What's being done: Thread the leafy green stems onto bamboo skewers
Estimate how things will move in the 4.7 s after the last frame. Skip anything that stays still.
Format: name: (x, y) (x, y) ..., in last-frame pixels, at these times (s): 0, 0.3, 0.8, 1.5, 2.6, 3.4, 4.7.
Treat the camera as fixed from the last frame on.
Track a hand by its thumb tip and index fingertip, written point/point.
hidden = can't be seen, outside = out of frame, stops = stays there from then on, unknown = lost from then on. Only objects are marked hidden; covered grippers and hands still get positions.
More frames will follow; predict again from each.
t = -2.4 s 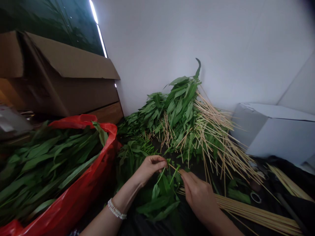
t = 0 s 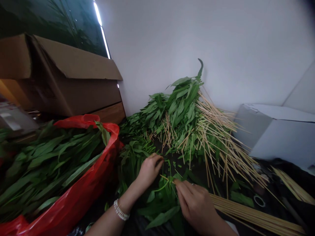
bamboo skewer with threaded greens: (168, 180) (175, 170) (176, 169) (176, 170) (175, 173) (168, 180) (177, 169)
green stem with small leaf: (155, 191) (159, 188) (160, 187) (160, 187) (158, 191) (151, 197) (161, 190)
short green stem piece: (165, 161) (166, 158) (168, 162) (169, 162) (173, 171) hidden hidden
left hand: (163, 161)/(166, 162) (166, 159)/(167, 158) (170, 161)/(170, 164) (170, 163)/(171, 166) (175, 173)/(173, 173) (163, 171)/(164, 156) (146, 143)/(146, 140)
right hand: (182, 189)/(173, 182) (186, 180)/(180, 175) (186, 179)/(180, 174) (186, 180)/(180, 174) (186, 183)/(177, 177) (181, 190)/(173, 184) (187, 179)/(182, 175)

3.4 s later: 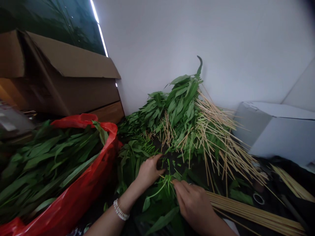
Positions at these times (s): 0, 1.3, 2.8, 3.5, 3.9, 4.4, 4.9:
bamboo skewer with threaded greens: (167, 179) (176, 168) (175, 168) (175, 169) (175, 171) (179, 171) (166, 184)
green stem with small leaf: (150, 197) (161, 190) (160, 190) (159, 191) (159, 191) (154, 195) (149, 200)
green stem with long leaf: hidden (150, 163) (157, 173) (156, 175) (157, 179) stops
left hand: (163, 170)/(163, 155) (145, 142)/(145, 139) (169, 163)/(170, 164) (170, 165)/(170, 164) (172, 168)/(171, 168) (180, 196)/(183, 195) (165, 165)/(165, 165)
right hand: (180, 189)/(172, 183) (187, 178)/(181, 174) (185, 178)/(180, 173) (187, 180)/(180, 173) (186, 181)/(179, 174) (188, 178)/(182, 173) (180, 195)/(171, 185)

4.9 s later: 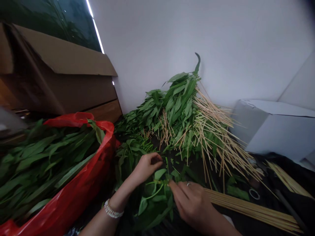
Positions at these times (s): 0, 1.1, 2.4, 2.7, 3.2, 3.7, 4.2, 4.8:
bamboo skewer with threaded greens: (164, 182) (171, 168) (174, 166) (174, 166) (173, 167) (172, 167) stops
green stem with small leaf: (146, 199) (154, 191) (157, 188) (157, 188) (156, 189) (155, 190) stops
short green stem piece: (160, 159) (161, 152) (167, 158) (167, 158) (167, 159) (168, 162) (161, 162) (162, 160)
left hand: (163, 163)/(163, 163) (162, 158)/(160, 150) (168, 161)/(167, 154) (167, 161)/(166, 155) (167, 163)/(166, 157) (170, 167)/(170, 159) (170, 170)/(169, 169) (167, 166)/(164, 165)
right hand: (177, 192)/(169, 183) (182, 179)/(176, 173) (184, 176)/(178, 170) (184, 176)/(178, 170) (185, 178)/(178, 171) (183, 178)/(176, 170) stops

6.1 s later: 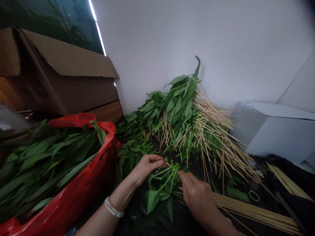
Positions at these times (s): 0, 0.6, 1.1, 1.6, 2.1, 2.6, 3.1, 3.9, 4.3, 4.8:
bamboo skewer with threaded greens: (173, 167) (154, 206) (147, 215) (166, 176) (173, 165) (173, 166) (173, 166) (173, 166) (174, 168) (166, 176)
green stem with small leaf: (157, 191) hidden hidden (153, 190) (158, 189) (157, 189) (157, 189) (157, 190) (156, 191) (148, 200)
short green stem piece: hidden hidden hidden (156, 149) (161, 154) (162, 156) (163, 155) (165, 159) (168, 163) hidden
left hand: (166, 162)/(165, 162) (162, 154)/(166, 159) (175, 185)/(181, 184) (158, 152)/(156, 146) (162, 157)/(162, 154) (162, 157)/(163, 155) (162, 157)/(163, 155) (164, 158)/(164, 156) (168, 162)/(167, 163) (155, 148)/(159, 149)
right hand: (185, 179)/(178, 173) (175, 207)/(164, 198) (168, 212)/(159, 207) (180, 187)/(173, 179) (185, 177)/(179, 170) (184, 178)/(178, 170) (184, 178)/(178, 170) (184, 178)/(178, 171) (184, 179)/(177, 172) (178, 185)/(172, 183)

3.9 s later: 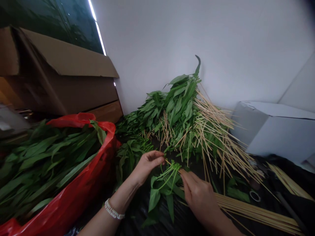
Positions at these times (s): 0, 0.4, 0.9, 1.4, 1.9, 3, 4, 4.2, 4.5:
bamboo skewer with threaded greens: (174, 166) (174, 168) (166, 176) (165, 178) (170, 170) (174, 165) stops
green stem with small leaf: (157, 190) (157, 191) (149, 200) (147, 203) (153, 195) (158, 189) stops
short green stem piece: hidden hidden hidden hidden (161, 153) (162, 155) (166, 158) stops
left hand: (165, 158)/(165, 156) (169, 162)/(167, 163) (156, 148)/(159, 149) (169, 170)/(173, 166) (164, 159)/(163, 152) (164, 156)/(163, 156) (168, 162)/(166, 159) (164, 156)/(166, 156) (165, 158)/(165, 160)
right hand: (185, 178)/(178, 171) (185, 179)/(178, 172) (179, 185)/(173, 183) (177, 189)/(170, 185) (182, 181)/(175, 176) (184, 175)/(179, 171) stops

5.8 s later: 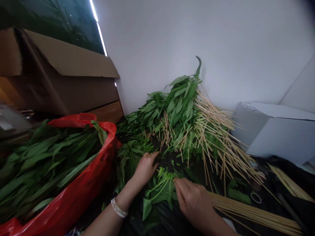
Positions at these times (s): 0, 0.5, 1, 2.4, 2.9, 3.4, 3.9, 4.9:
bamboo skewer with threaded greens: (167, 176) (174, 166) stops
green stem with small leaf: (150, 200) (159, 190) (159, 188) (159, 188) (159, 188) (159, 188) (159, 189) (158, 190)
left hand: (157, 162)/(161, 152) (161, 162)/(167, 157) (163, 156)/(164, 157) (165, 157)/(166, 157) (167, 161)/(169, 159) (166, 158)/(167, 160) (166, 159)/(166, 159) (168, 162)/(166, 163)
right hand: (180, 185)/(173, 183) (185, 177)/(180, 174) (185, 176)/(180, 173) (186, 176)/(180, 172) (186, 175)/(181, 172) (186, 176)/(180, 172) (185, 176)/(180, 172) (185, 178)/(179, 173)

